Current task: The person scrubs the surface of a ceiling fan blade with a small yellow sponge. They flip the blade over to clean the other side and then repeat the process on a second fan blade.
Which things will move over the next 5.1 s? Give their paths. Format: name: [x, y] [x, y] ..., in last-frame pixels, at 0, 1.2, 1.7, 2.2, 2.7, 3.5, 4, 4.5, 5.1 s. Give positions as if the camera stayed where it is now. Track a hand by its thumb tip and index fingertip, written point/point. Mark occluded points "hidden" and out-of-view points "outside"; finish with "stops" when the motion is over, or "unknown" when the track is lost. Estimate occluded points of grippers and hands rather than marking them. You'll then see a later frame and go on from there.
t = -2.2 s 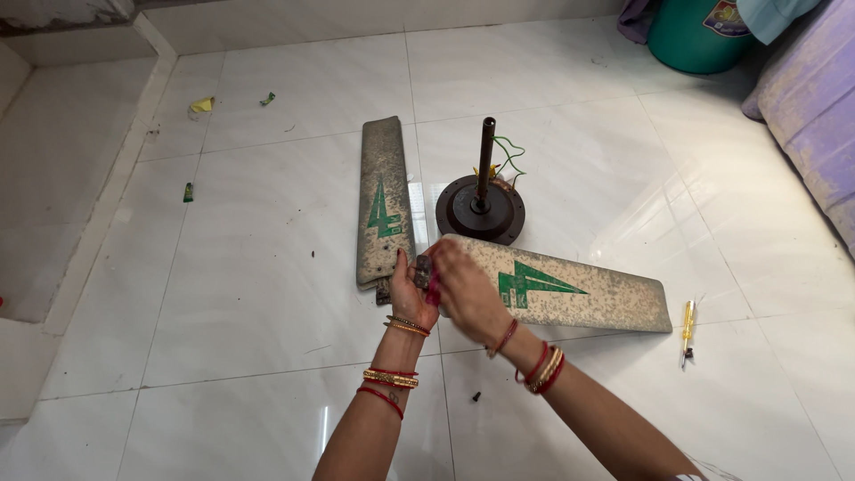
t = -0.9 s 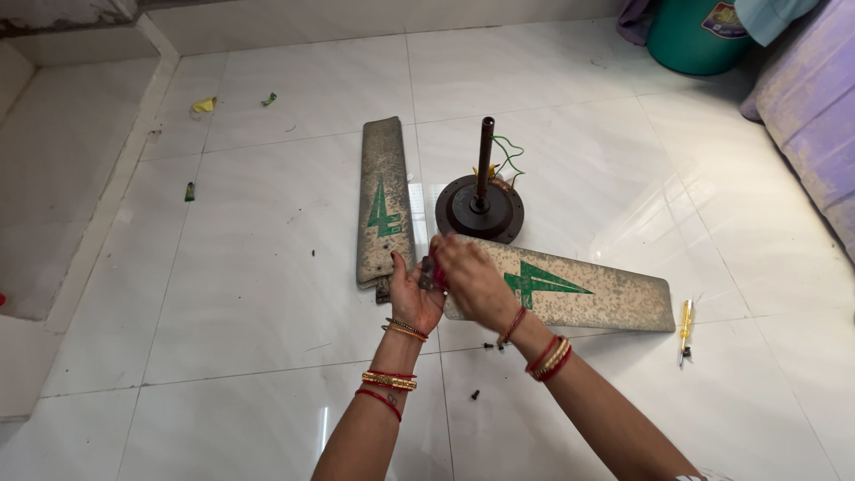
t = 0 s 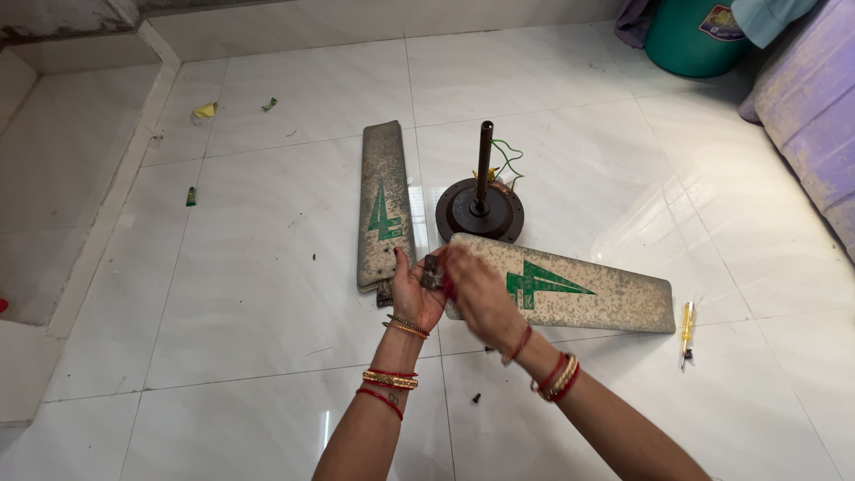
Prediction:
small pink and yellow sponge: [449, 274] [455, 262] [458, 259] [439, 275] [436, 301] [452, 256] [437, 298] [435, 291] [443, 262]
right hand: [460, 292]/[448, 261] [461, 281]/[455, 246] [466, 271]/[460, 236] [447, 284]/[435, 255] [450, 318]/[432, 291] [468, 266]/[456, 236] [447, 330]/[439, 286] [441, 341]/[438, 291] [441, 289]/[445, 241]

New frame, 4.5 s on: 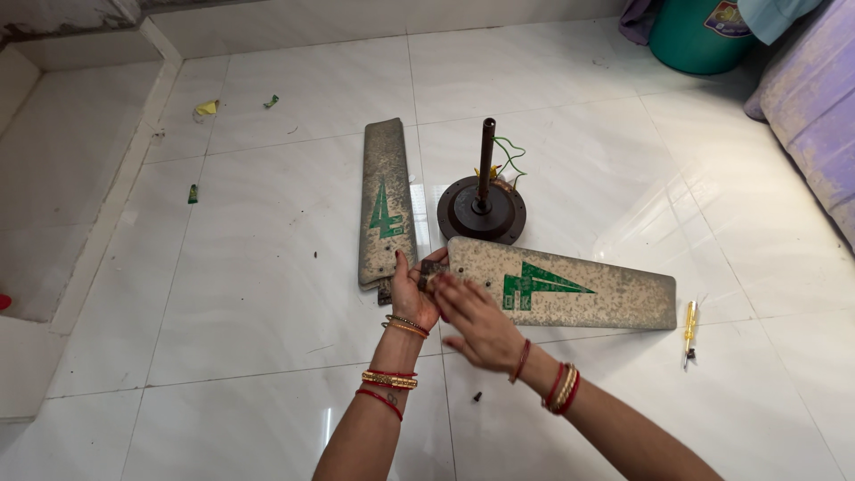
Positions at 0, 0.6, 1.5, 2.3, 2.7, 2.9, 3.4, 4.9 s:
small pink and yellow sponge: [436, 290] [443, 261] [428, 290] [438, 305] [449, 269] [435, 296] [434, 289] [427, 297]
right hand: [441, 340]/[438, 290] [441, 287]/[445, 239] [429, 352]/[421, 295] [442, 343]/[436, 290] [443, 306]/[451, 254] [443, 354]/[434, 300] [435, 320]/[434, 270] [430, 321]/[434, 273]

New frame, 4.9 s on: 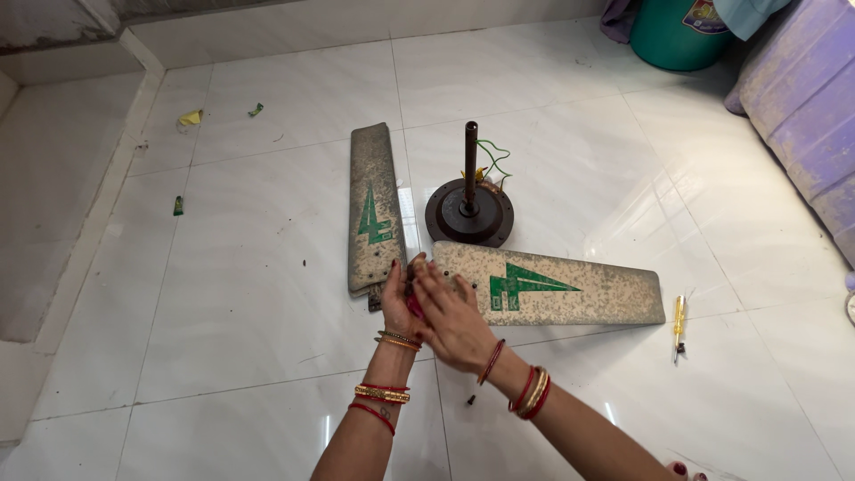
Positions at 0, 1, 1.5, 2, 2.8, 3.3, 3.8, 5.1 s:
dirty beige fan blade with green logo: [542, 286] [525, 286] [521, 287] [517, 289] [514, 292] [510, 294] [489, 290] [452, 295]
small pink and yellow sponge: [417, 302] [467, 289] [423, 301] [484, 278] [449, 290] [491, 290] [447, 305] [494, 297]
left hand: [392, 265]/[423, 257] [404, 272]/[430, 261] [402, 287]/[435, 267] [406, 293]/[427, 277] [414, 296]/[427, 282] [419, 299]/[428, 283] [434, 305]/[442, 295] [426, 311]/[429, 298]
right hand: [420, 326]/[423, 278] [463, 305]/[477, 265] [424, 318]/[431, 276] [477, 284]/[492, 253] [443, 306]/[450, 276] [489, 298]/[504, 270] [444, 321]/[457, 283] [486, 310]/[500, 288]

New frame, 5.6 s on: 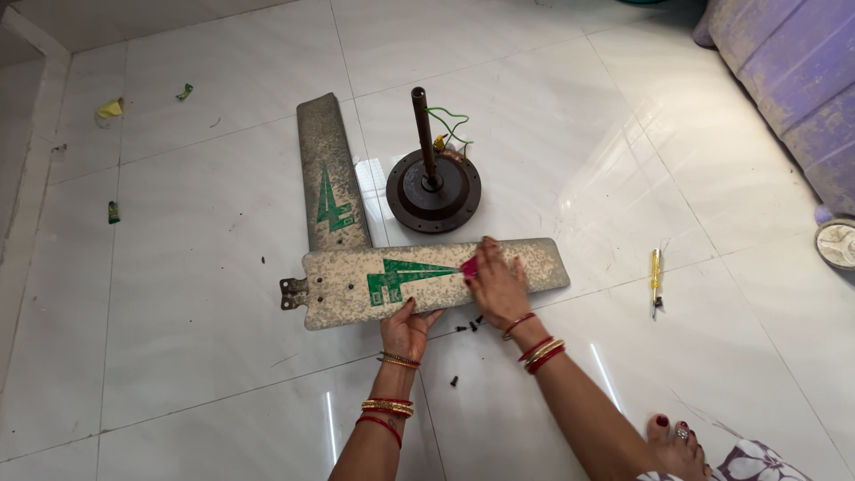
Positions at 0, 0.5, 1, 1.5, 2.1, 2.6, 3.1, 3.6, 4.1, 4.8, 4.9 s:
dirty beige fan blade with green logo: [429, 278] [406, 284] [387, 288] [387, 286] [387, 285] [386, 286] [389, 290] [384, 291] [395, 284] stops
small pink and yellow sponge: [472, 267] [432, 293] [495, 272] [464, 274] [432, 292] [506, 275] [455, 291] [501, 276] [489, 264] [446, 285] [469, 276]
left hand: [411, 298]/[414, 283] [421, 303]/[412, 283] [415, 299]/[406, 286] [431, 304]/[420, 284] [429, 303]/[417, 285] [433, 303]/[428, 287] [431, 305]/[422, 291] [437, 305]/[428, 294] stops
right hand: [467, 276]/[481, 244] [432, 308]/[438, 269] [490, 281]/[506, 251] [461, 283]/[474, 249] [433, 312]/[437, 274] [503, 283]/[518, 257] [456, 303]/[464, 267] [496, 282]/[514, 258] [487, 270]/[501, 241] [451, 296]/[456, 261] [470, 287]/[481, 254]

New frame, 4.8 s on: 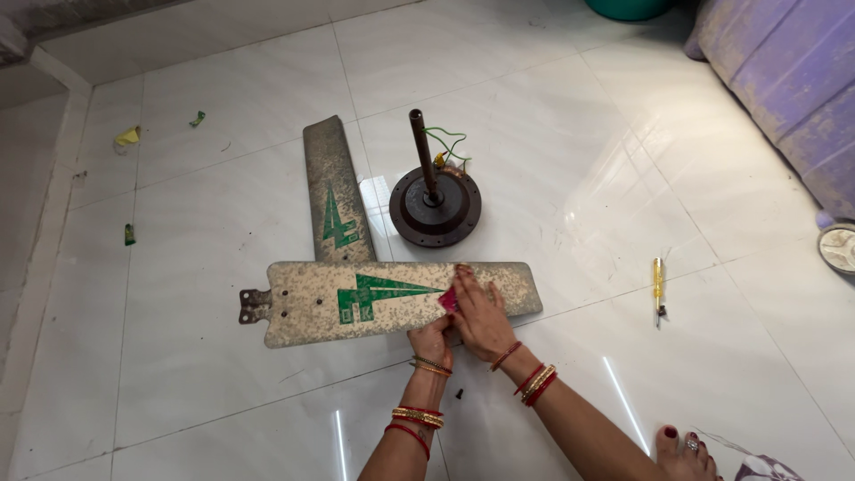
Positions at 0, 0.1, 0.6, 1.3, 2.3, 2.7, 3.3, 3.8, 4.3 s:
dirty beige fan blade with green logo: [398, 297] [399, 298] [398, 291] [402, 288] [412, 289] [411, 287] [413, 287] stops
small pink and yellow sponge: [450, 298] [473, 289] [464, 292] [502, 281] [508, 277] [429, 299] [495, 281] [441, 296] [491, 277]
left hand: [447, 315]/[434, 299] [447, 316]/[434, 303] [450, 314]/[440, 298] [432, 307]/[422, 293] [415, 301]/[418, 287] [405, 299]/[418, 286] [399, 300]/[405, 283] [393, 297]/[400, 284] [381, 300]/[388, 281]
right hand: [456, 309]/[460, 274] [475, 299]/[485, 267] [463, 300]/[473, 267] [499, 290]/[515, 263] [506, 284]/[520, 260] [435, 312]/[441, 275] [494, 288]/[507, 262] [446, 304]/[450, 268] [490, 286]/[502, 260]

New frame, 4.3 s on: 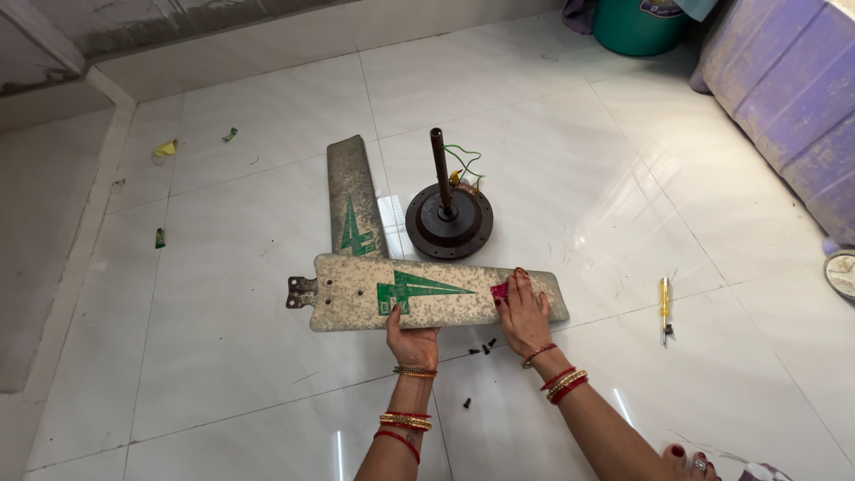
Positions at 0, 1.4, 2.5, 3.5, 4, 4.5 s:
dirty beige fan blade with green logo: [432, 294] [445, 293] [463, 292] [494, 293] [496, 290] [504, 285]
small pink and yellow sponge: [501, 290] [435, 304] [468, 289] [480, 283] [456, 289] [429, 296]
left hand: [395, 306]/[402, 290] [376, 305]/[393, 285] [364, 311]/[384, 283] [367, 315]/[398, 286] [365, 309]/[402, 279] [392, 299]/[409, 279]
right hand: [499, 298]/[511, 274] [439, 314]/[445, 280] [470, 297]/[478, 266] [479, 291]/[491, 263] [456, 297]/[464, 263] [430, 305]/[437, 271]

